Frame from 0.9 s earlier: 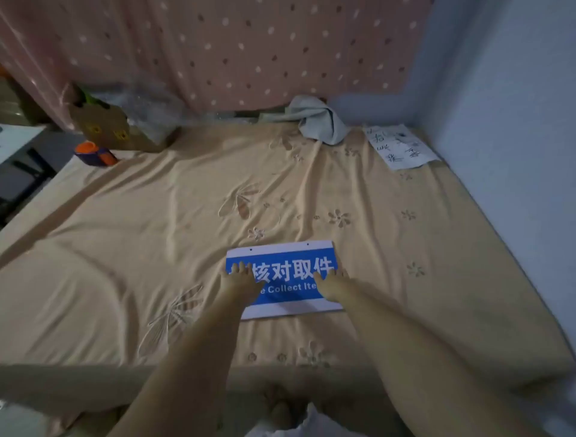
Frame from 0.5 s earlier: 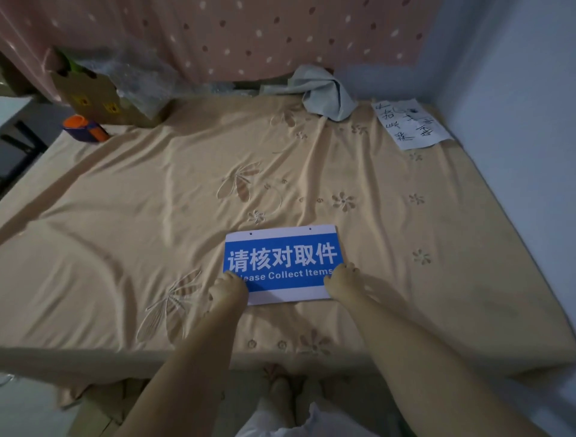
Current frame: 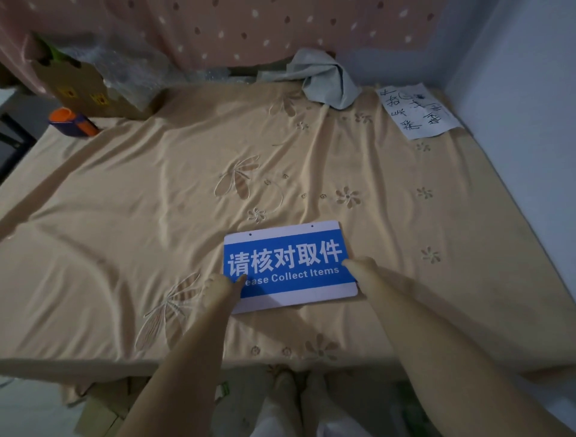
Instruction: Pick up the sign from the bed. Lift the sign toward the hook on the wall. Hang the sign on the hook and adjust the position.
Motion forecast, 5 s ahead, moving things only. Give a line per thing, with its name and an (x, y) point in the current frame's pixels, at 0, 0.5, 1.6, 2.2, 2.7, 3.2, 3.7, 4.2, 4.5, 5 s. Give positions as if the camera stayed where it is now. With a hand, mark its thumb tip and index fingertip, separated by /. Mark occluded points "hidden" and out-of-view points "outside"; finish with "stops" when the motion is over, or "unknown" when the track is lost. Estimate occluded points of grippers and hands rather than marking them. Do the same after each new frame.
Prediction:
blue and white sign: (288, 266) (291, 243) (389, 104) outside hidden hidden hidden hidden hidden hidden
left hand: (244, 274)/(218, 282) (247, 250)/(238, 252) (320, 89)/(302, 59) outside unknown
right hand: (343, 266)/(343, 269) (346, 235)/(350, 241) (483, 127)/(498, 107) outside unknown

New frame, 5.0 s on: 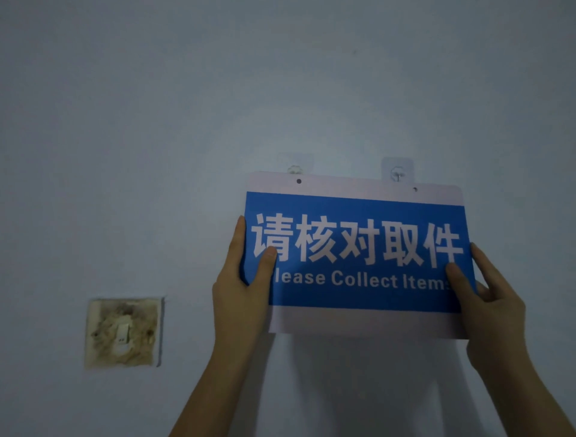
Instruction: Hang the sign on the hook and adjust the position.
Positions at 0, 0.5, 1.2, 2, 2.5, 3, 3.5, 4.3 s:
blue and white sign: (358, 253) (353, 262) (352, 254) (344, 257) (341, 252) (344, 255) (337, 255) (346, 256)
left hand: (269, 250)/(237, 213) (272, 255)/(240, 220) (283, 258)/(244, 226) (287, 261)/(250, 224) (276, 265)/(240, 234) (334, 297)/(341, 256) (342, 315)/(322, 277) (336, 312)/(302, 275)
right hand: (454, 263)/(475, 238) (450, 269)/(473, 242) (448, 242)/(465, 216) (437, 261)/(448, 243) (428, 275)/(439, 262) (378, 300)/(373, 268) (369, 312)/(372, 277) (378, 316)/(387, 277)

